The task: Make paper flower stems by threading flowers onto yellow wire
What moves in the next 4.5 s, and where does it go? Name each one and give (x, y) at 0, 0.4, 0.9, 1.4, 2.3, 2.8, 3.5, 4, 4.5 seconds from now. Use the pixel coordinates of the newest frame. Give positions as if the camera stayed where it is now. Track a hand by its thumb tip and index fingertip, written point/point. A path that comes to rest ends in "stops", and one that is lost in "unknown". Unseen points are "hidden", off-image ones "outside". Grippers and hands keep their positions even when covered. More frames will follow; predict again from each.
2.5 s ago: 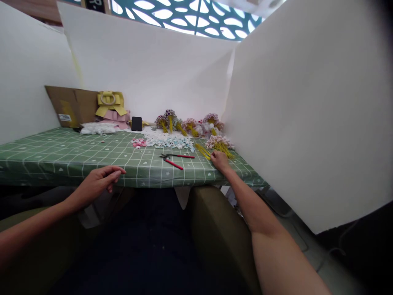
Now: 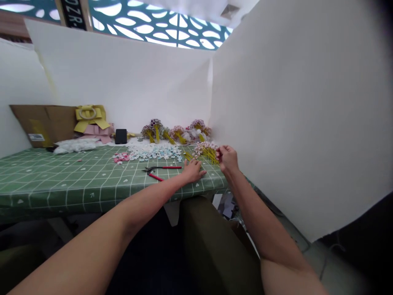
single folded yellow wire: (191, 163) (179, 164) hidden hidden hidden hidden hidden hidden hidden
left hand: (206, 172)/(203, 166) (176, 152)/(182, 157) (135, 138)/(136, 140) (128, 142)/(128, 146) (145, 139)/(145, 142) (172, 142)/(172, 145) (187, 162)/(190, 163) stops
right hand: (220, 145)/(223, 148) (179, 163)/(183, 167) (208, 160)/(207, 161) (199, 169)/(197, 168) (197, 166)/(196, 164) (196, 166)/(198, 167) (197, 166)/(197, 168) (204, 161)/(210, 148) (205, 155)/(211, 147)

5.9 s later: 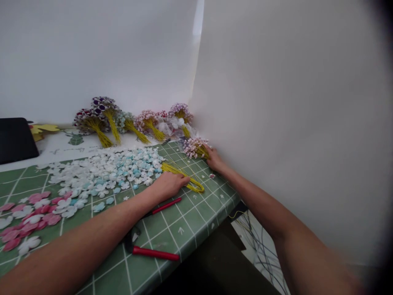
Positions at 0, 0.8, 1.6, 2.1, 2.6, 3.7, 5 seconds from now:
right hand: (206, 160)/(203, 145) (207, 160)/(205, 163) (199, 154)/(194, 152) (188, 165)/(190, 168) (207, 167)/(204, 165) (211, 164)/(209, 162) (183, 147)/(182, 148)

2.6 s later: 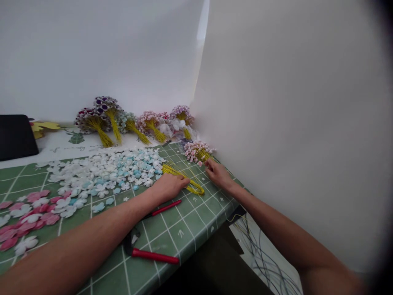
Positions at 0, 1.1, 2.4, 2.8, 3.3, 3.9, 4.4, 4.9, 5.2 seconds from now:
single pink paper flower stem: hidden hidden (183, 148) (192, 131) (209, 122) (208, 151) (212, 154) hidden hidden
right hand: (208, 169)/(205, 167) (211, 167)/(210, 164) (184, 149)/(183, 150) (191, 132)/(189, 134) (208, 122)/(206, 126) (209, 156)/(209, 158) (214, 160)/(213, 162) (211, 148)/(207, 149) (205, 155)/(205, 157)

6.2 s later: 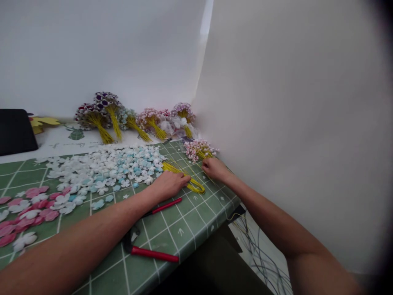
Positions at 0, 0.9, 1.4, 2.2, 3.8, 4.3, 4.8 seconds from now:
bunch of pink paper flowers on yellow stems: (201, 152) (198, 150) (202, 153) (200, 152) (198, 153) (198, 149) (210, 131)
right hand: (204, 166)/(204, 170) (205, 155)/(207, 153) (214, 166)/(215, 168) (205, 170)/(206, 148) (205, 166)/(207, 163) (202, 160)/(203, 157) (208, 140)/(211, 144)

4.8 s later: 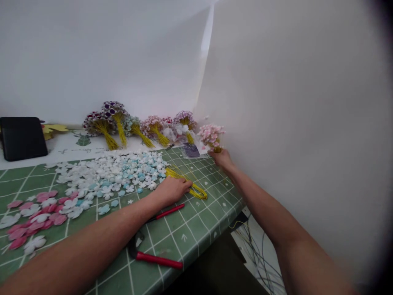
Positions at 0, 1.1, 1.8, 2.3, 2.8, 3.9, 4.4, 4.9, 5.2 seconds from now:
bunch of pink paper flowers on yellow stems: (212, 139) (218, 145) (203, 157) (204, 159) (205, 160) (202, 154) (203, 155) stops
single folded yellow wire: hidden hidden (223, 179) (216, 193) hidden hidden (169, 116) (150, 119) (151, 124)
left hand: (190, 191)/(188, 188) (188, 182)/(187, 182) (194, 160)/(204, 140) (191, 153)/(202, 130) (181, 141)/(188, 124) (166, 129)/(172, 112) (162, 126)/(169, 116) (157, 123)/(168, 133) (160, 132)/(168, 140)
right hand: (209, 147)/(213, 151) (209, 155)/(213, 161) (205, 165)/(205, 165) unknown

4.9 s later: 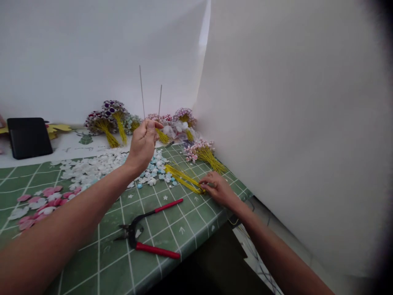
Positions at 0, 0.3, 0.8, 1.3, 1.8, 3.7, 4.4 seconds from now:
bundle of folded yellow wires: (185, 179) (188, 179) (196, 183) (196, 180) (193, 174) (180, 177) (184, 181)
single folded yellow wire: (146, 116) (147, 121) hidden hidden hidden hidden outside
left hand: (153, 120)/(164, 129) (156, 128)/(164, 137) (191, 172)/(194, 168) (183, 178)/(183, 176) (184, 167)/(187, 166) (65, 169)/(90, 171) (70, 290)/(102, 268)
right hand: (201, 185)/(199, 186) (201, 192)/(202, 195) (201, 191)/(202, 193) (201, 190)/(204, 192) (197, 185)/(200, 188) (191, 192)/(192, 194) outside

